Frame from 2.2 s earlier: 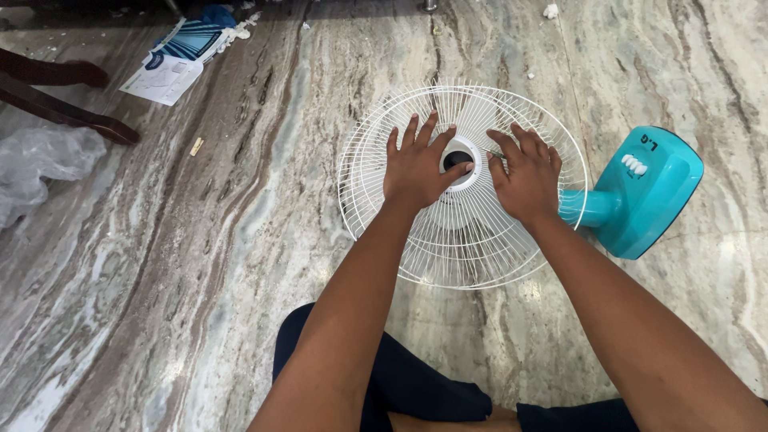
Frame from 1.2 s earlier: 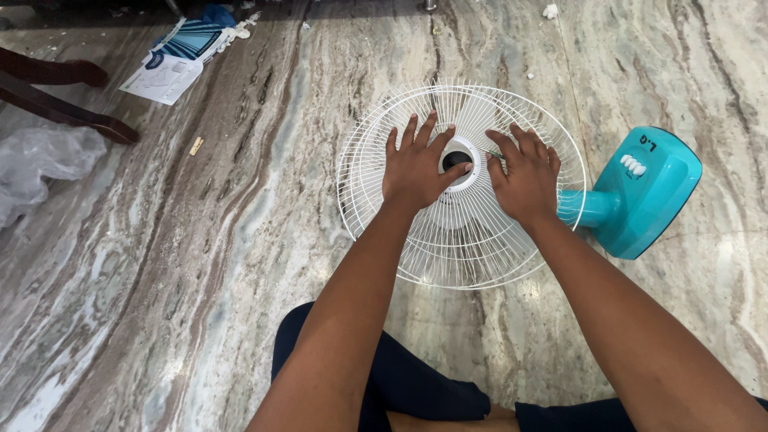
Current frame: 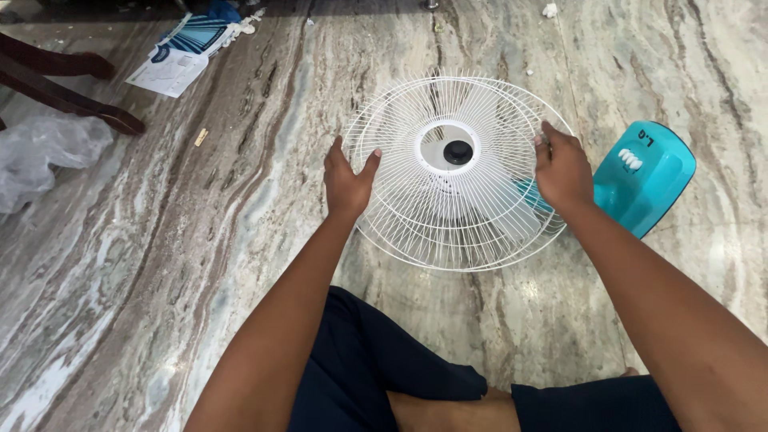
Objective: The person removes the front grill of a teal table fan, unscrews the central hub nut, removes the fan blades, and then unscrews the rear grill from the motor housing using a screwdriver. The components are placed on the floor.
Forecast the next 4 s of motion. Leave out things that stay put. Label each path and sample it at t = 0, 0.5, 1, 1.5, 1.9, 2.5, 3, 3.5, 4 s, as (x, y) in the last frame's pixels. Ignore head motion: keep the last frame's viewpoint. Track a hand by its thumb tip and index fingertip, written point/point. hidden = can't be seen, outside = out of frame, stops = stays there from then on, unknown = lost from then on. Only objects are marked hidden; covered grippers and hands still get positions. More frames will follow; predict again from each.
white front fan grill: (451, 168) (460, 169) (469, 150) (606, 41) (709, 44) (713, 212) stops
teal table fan with rear grill: (596, 198) (596, 198) (596, 198) (596, 198) (596, 198) (585, 188) (531, 159) (512, 175) (499, 173)
translucent three-blade fan propeller: (457, 162) (457, 162) (457, 162) (457, 162) (454, 161) (447, 153) (462, 82) (532, 125) (503, 101)
black hub nut: (457, 152) (457, 152) (457, 152) (457, 152) (457, 152) (452, 143) (470, 66) (558, 129) (530, 99)
small green-handled screwdriver: (539, 134) (576, 129) (616, 118) (693, 105) outside (657, 231) (685, 186) (576, 133) (540, 101)
left hand: (380, 151)/(336, 135) (389, 151)/(347, 135) (384, 126)/(353, 105) (438, 157)/(420, 115) (460, 213)/(446, 170) (380, 216)/(383, 209) (352, 94)/(361, 93) (449, 22)/outside (378, 71)/(384, 60)
right hand: (538, 140)/(543, 124) (565, 125)/(563, 147) (604, 110)/(590, 134) outside (729, 113)/outside (652, 239)/(660, 234) (681, 184)/(670, 185) (511, 149)/(617, 67) (504, 125)/(536, 42)

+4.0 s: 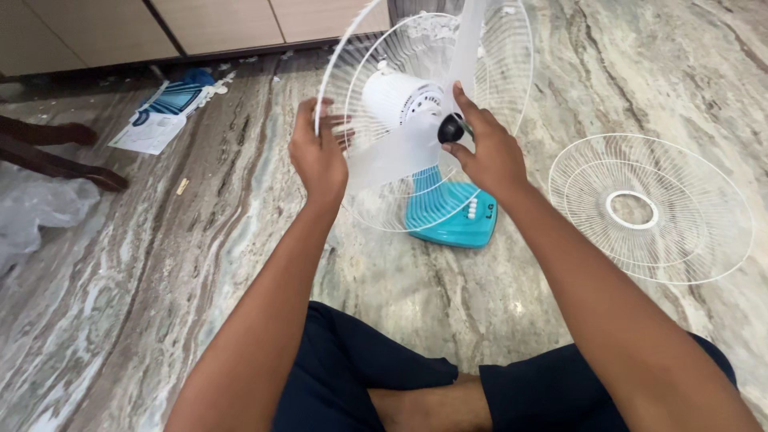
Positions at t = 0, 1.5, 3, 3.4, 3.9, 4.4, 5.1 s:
teal table fan with rear grill: (430, 192) (495, 226) stops
translucent three-blade fan propeller: (434, 130) (402, 197) (401, 201) (399, 199) (400, 198) stops
black hub nut: (450, 128) (393, 183) (395, 183) (394, 182) (394, 182) (396, 184) (400, 180)
small green-handled screwdriver: (466, 127) (421, 180) (416, 186) (418, 185) (417, 193) (422, 199) (431, 199)
left hand: (325, 113)/(329, 103) (415, 224)/(392, 182) (415, 227)/(396, 182) (418, 222)/(387, 179) (416, 222)/(385, 180) (407, 215)/(391, 184) (406, 211)/(398, 183)
right hand: (441, 149)/(454, 80) (402, 201)/(416, 182) (399, 201)/(409, 185) (398, 199)/(410, 184) (394, 194)/(408, 187) (404, 195)/(406, 177) (401, 194)/(419, 189)

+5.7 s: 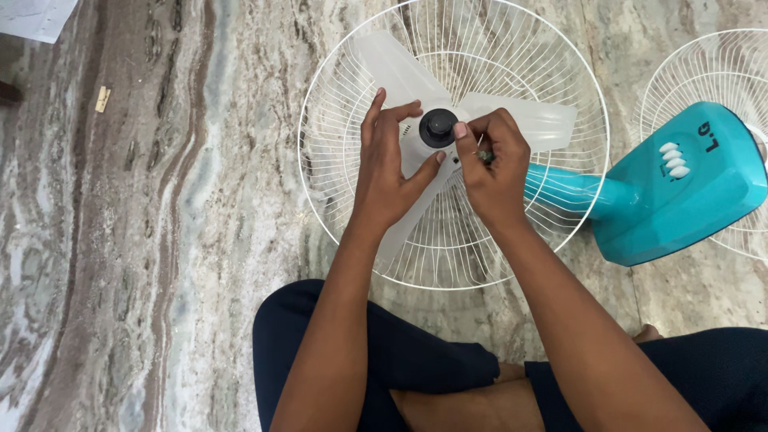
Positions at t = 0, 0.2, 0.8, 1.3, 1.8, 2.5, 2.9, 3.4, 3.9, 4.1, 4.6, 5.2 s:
right hand: (458, 126)/(468, 139) (465, 137)/(460, 116) (469, 147)/(460, 120) (469, 146)/(457, 130) (470, 150)/(464, 114) (470, 150)/(460, 117) (471, 147)/(467, 130) (470, 147)/(467, 131) (471, 151)/(464, 123) stops

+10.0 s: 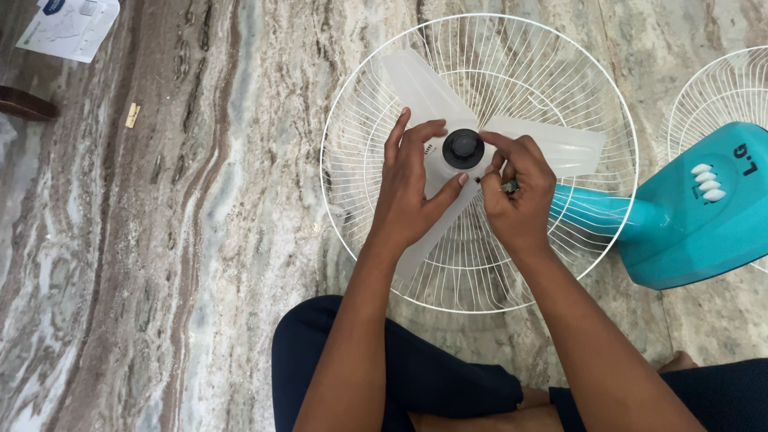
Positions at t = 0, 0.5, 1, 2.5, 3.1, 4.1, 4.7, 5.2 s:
small green-handled screwdriver: (509, 186) (510, 187) (509, 186) (511, 171) (510, 172) (507, 172) (503, 171) (503, 165)
left hand: (465, 177)/(445, 125) (465, 177)/(449, 127) (464, 178)/(450, 131) (459, 164)/(456, 129) (450, 159)/(441, 125) (445, 155)/(444, 121) (465, 166)/(458, 115) (462, 168)/(456, 110)
right hand: (493, 174)/(484, 143) (493, 174)/(483, 145) (492, 174)/(480, 139) (492, 163)/(480, 131) (492, 168)/(475, 133) (485, 172)/(483, 126) (485, 173)/(476, 131) (480, 163)/(485, 133)

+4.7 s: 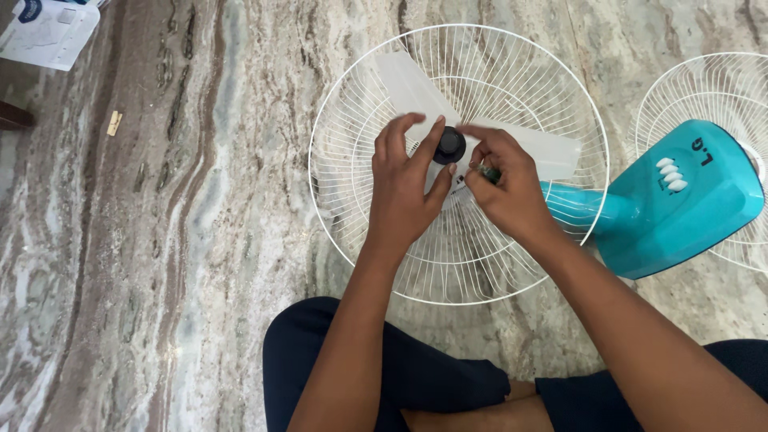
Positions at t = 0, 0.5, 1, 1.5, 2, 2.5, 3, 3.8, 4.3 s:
small green-handled screwdriver: (488, 173) (488, 167) (484, 156) (481, 155) (471, 156) (479, 152) (490, 157) (507, 175) (505, 174)
left hand: (453, 168)/(445, 120) (449, 170)/(443, 115) (448, 172)/(442, 111) (448, 175)/(438, 106) (451, 175)/(436, 107) (452, 171)/(433, 103) (447, 162)/(431, 107) (440, 153)/(424, 117) (443, 151)/(435, 137)
right hand: (471, 175)/(462, 135) (466, 166)/(470, 137) (457, 156)/(462, 128) (446, 157)/(471, 143) (458, 162)/(458, 132) (461, 160)/(456, 126) (453, 147)/(470, 131) (466, 152)/(466, 141) (466, 155)/(468, 139)

